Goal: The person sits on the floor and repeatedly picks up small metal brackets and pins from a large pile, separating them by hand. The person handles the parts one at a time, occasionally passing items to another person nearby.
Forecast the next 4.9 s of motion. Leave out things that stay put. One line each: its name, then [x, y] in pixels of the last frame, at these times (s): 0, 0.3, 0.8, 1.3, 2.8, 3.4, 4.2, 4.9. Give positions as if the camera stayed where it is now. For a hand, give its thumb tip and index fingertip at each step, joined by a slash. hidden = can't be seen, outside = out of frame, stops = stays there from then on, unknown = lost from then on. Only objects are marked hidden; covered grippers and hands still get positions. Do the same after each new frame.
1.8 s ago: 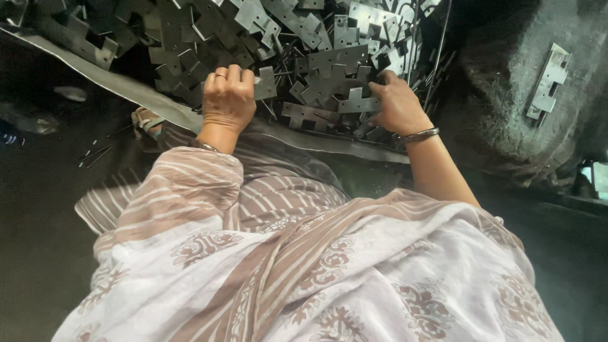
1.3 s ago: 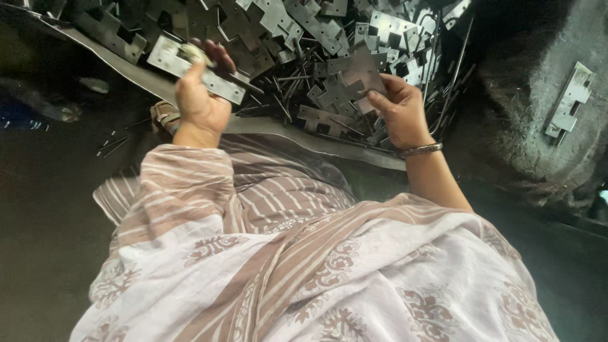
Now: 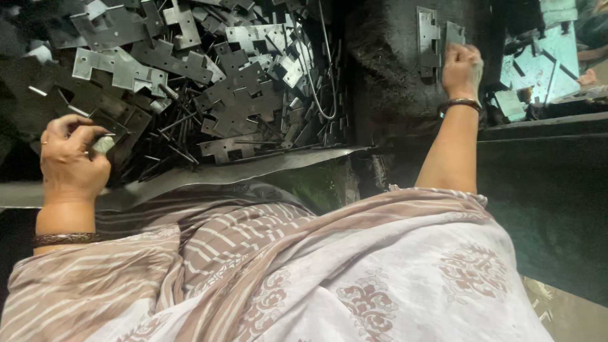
steel hinge leaf with two tabs: [454, 43] [444, 57] [444, 57] hidden hidden hidden hidden hidden
notched steel hinge leaf: [458, 43] [449, 59] [449, 59] hidden hidden hidden hidden hidden
steel hinge leaf with two tabs: [106, 122] [41, 142] [142, 121] [160, 129] [431, 14] [385, 54] stops
notched steel hinge leaf: hidden hidden [197, 113] [219, 124] [437, 14] [400, 52] stops
steel hinge leaf with two tabs: hidden hidden hidden hidden hidden [128, 120] [161, 125] [158, 102]
left hand: [97, 143]/[104, 138] outside [149, 128]/[133, 109] [174, 126]/[173, 112] [115, 139]/[36, 130] [130, 126]/[126, 117] [181, 121]/[174, 116] [186, 119]/[173, 104]
right hand: [450, 41]/[450, 38] [322, 75]/[320, 56] [244, 115]/[228, 106] [278, 112]/[280, 109] [439, 31]/outside [224, 117]/[198, 92] [274, 108]/[272, 88] [285, 104]/[279, 88]

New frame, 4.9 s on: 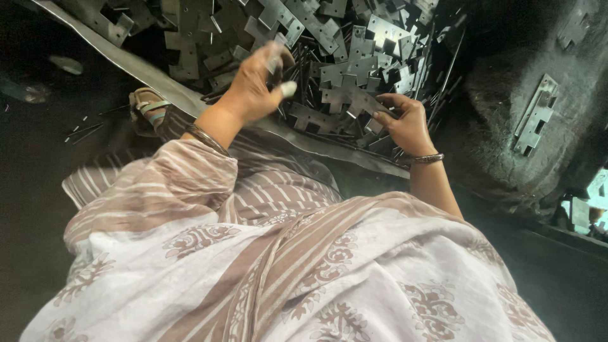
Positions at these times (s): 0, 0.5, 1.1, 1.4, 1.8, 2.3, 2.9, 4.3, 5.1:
steel hinge leaf with two tabs: [277, 59] [295, 91] [284, 87] [287, 99] [255, 67] [335, 77] [529, 107] hidden hidden
notched steel hinge leaf: [369, 106] [372, 94] [366, 95] [361, 95] [363, 88] [346, 86] [536, 112] hidden hidden
steel hinge leaf with two tabs: hidden hidden hidden hidden hidden hidden [251, 50] [289, 59] [324, 72]
notched steel hinge leaf: hidden hidden hidden hidden hidden hidden hidden [392, 84] [337, 82]
left hand: [290, 85]/[288, 66] [276, 98]/[293, 83] [288, 95]/[287, 84] [276, 95]/[285, 94] [255, 40]/[262, 38] [333, 114]/[319, 76] [245, 78]/[256, 58] [278, 68]/[282, 56] [320, 92]/[299, 59]
right hand: [375, 115]/[377, 98] [378, 110]/[376, 94] [373, 113]/[371, 96] [369, 113]/[368, 96] [366, 108]/[370, 83] [355, 109]/[355, 82] [475, 97]/[501, 71] [391, 106]/[402, 93] [343, 102]/[340, 76]

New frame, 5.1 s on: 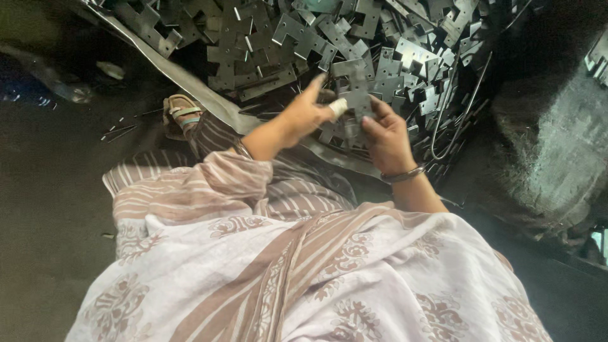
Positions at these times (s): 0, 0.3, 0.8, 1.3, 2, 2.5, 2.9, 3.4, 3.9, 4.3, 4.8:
steel hinge leaf with two tabs: [346, 90] [527, 81] [562, 130] [562, 130] hidden hidden hidden hidden hidden hidden hidden
notched steel hinge leaf: [357, 100] [534, 87] [569, 134] [569, 134] hidden hidden hidden hidden hidden hidden hidden
steel hinge leaf with two tabs: hidden hidden [217, 67] [277, 55] [285, 93] [300, 66] [314, 108] [546, 89] [547, 140] [547, 140] hidden
notched steel hinge leaf: hidden hidden hidden [359, 28] [368, 39] [396, 101] [324, 121] [552, 95] [553, 145] [553, 145] hidden
steel hinge leaf with two tabs: hidden hidden hidden hidden [303, 44] [303, 44] [303, 44] [303, 44] [303, 44] [304, 48] [308, 55]
notched steel hinge leaf: hidden hidden hidden hidden hidden hidden hidden hidden [366, 107] [365, 91] [410, 114]
left hand: [340, 108]/[322, 77] [243, 103]/[208, 37] [220, 95]/[226, 41] [250, 53]/[246, 47] [289, 92]/[296, 92] [312, 75]/[309, 69] [314, 90]/[333, 96] [268, 91]/[251, 55] [284, 62]/[259, 15] [292, 60]/[296, 38] [296, 63]/[295, 56]
right hand: [362, 118]/[361, 94] [514, 107]/[535, 83] [506, 98]/[527, 81] [343, 60]/[343, 31] [382, 60]/[378, 39] [406, 104]/[403, 95] [324, 144]/[328, 111] [530, 106]/[547, 91] [446, 110]/[456, 92] [358, 119]/[358, 95] [423, 111]/[433, 107]

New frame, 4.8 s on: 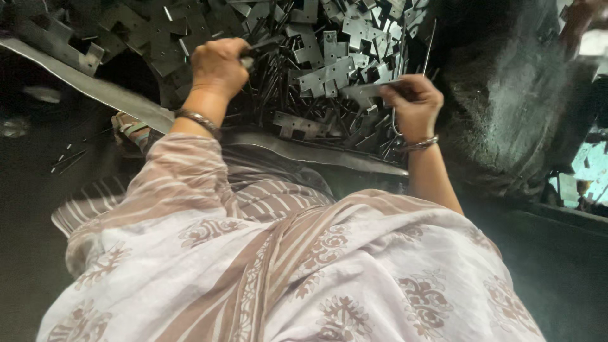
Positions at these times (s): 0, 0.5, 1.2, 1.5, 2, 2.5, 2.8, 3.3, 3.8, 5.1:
steel hinge leaf with two tabs: [257, 48] [179, 41] [211, 101] [275, 114] [513, 51] [504, 86] [504, 86] [504, 86] [504, 86] hidden
notched steel hinge leaf: [372, 92] [362, 83] [346, 96] [289, 121] [519, 54] [511, 89] [511, 89] [511, 89] [511, 89] hidden
steel hinge leaf with two tabs: hidden hidden hidden hidden hidden [202, 40] [230, 38] [265, 35] [243, 28] [509, 90]
notched steel hinge leaf: hidden hidden hidden hidden hidden [324, 77] [317, 79] [319, 80] [366, 63] [515, 93]
left hand: [249, 56]/[246, 49] [176, 46]/[165, 20] [204, 85]/[226, 64] [264, 87]/[287, 91] [219, 49]/outside [216, 59]/[205, 24] [206, 42]/[189, 33] [282, 45]/[262, 42] [265, 30]/[263, 29] [253, 56]/[229, 52]
right hand: [385, 87]/[393, 81] [364, 102]/[366, 86] [350, 116]/[347, 98] [295, 136]/[288, 102] [514, 75]/[537, 37] [353, 87]/[362, 55] [316, 100]/[307, 69] [326, 97]/[326, 66] [378, 75]/[382, 66] [413, 65]/[426, 35]

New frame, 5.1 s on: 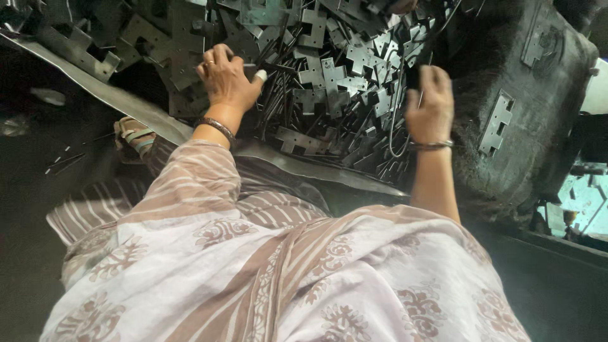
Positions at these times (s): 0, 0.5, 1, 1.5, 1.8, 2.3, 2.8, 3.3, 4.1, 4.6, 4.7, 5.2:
steel hinge leaf with two tabs: [233, 59] [248, 66] [250, 101] [231, 95] [285, 103] [529, 91] [497, 131] [497, 131] hidden hidden hidden hidden
notched steel hinge leaf: hidden [339, 76] [364, 101] [318, 90] [296, 115] [533, 95] [503, 134] [503, 134] hidden hidden hidden hidden
steel hinge leaf with two tabs: hidden hidden hidden hidden hidden hidden [234, 85] [236, 74] [231, 100] [276, 116] [279, 112] [540, 96]
notched steel hinge leaf: hidden hidden hidden hidden hidden hidden hidden [312, 107] [332, 109] [289, 131] [295, 127] [544, 100]
left hand: [265, 73]/[242, 68] [278, 79]/[253, 71] [262, 96]/[258, 95] [231, 77]/[239, 63] [290, 109]/[290, 103] [207, 116]/[186, 95] [235, 100]/[228, 99] [231, 101]/[229, 57] [222, 112]/[232, 100] [275, 102]/[290, 103] [291, 107]/[299, 113] [229, 102]/[229, 94]
right hand: [413, 94]/[426, 68] [343, 98]/[329, 57] [383, 94]/[385, 88] [323, 113]/[323, 91] [302, 138]/[296, 108] [510, 115]/[539, 92] [346, 103]/[350, 79] [328, 110]/[322, 100] [339, 122]/[340, 109] [290, 144]/[292, 111] [297, 139]/[296, 107] [526, 124]/[554, 98]

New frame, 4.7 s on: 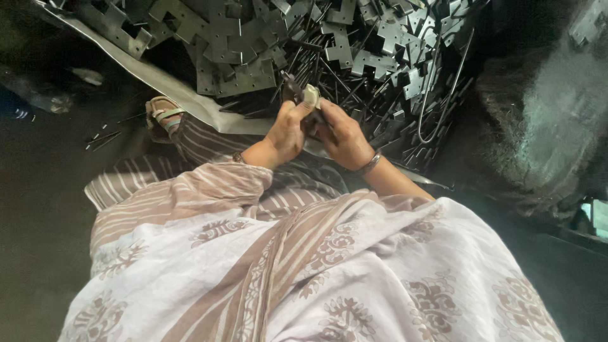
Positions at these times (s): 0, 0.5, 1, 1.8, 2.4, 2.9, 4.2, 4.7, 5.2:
steel hinge leaf with two tabs: [300, 97] [597, 88] [558, 111] [558, 111] [558, 111] hidden hidden hidden hidden
notched steel hinge leaf: [315, 114] [602, 93] [565, 115] [565, 115] [565, 115] hidden hidden hidden hidden
steel hinge leaf with two tabs: hidden [243, 63] [277, 72] [177, 37] [179, 59] [182, 70] [578, 103] [556, 117] [556, 117]
notched steel hinge leaf: hidden hidden hidden [287, 53] [274, 63] [335, 64] [583, 105] [565, 121] [565, 121]
steel hinge leaf with two tabs: hidden hidden hidden hidden hidden hidden [255, 46] [230, 42] [271, 101]
left hand: [314, 92]/[323, 98] [253, 84]/[254, 76] [272, 79]/[273, 76] [220, 65]/outside [169, 40]/[169, 22] [172, 53]/[177, 33] [270, 95]/[271, 89] [197, 39]/[217, 17] [273, 105]/[271, 103]
right hand: [319, 126]/[320, 93] [576, 120]/outside [366, 55]/[386, 33] [322, 67]/[306, 54] [296, 67]/[277, 54] [363, 76]/[356, 65] [557, 127]/[600, 102] [341, 80]/[357, 38] [368, 79]/[370, 73]

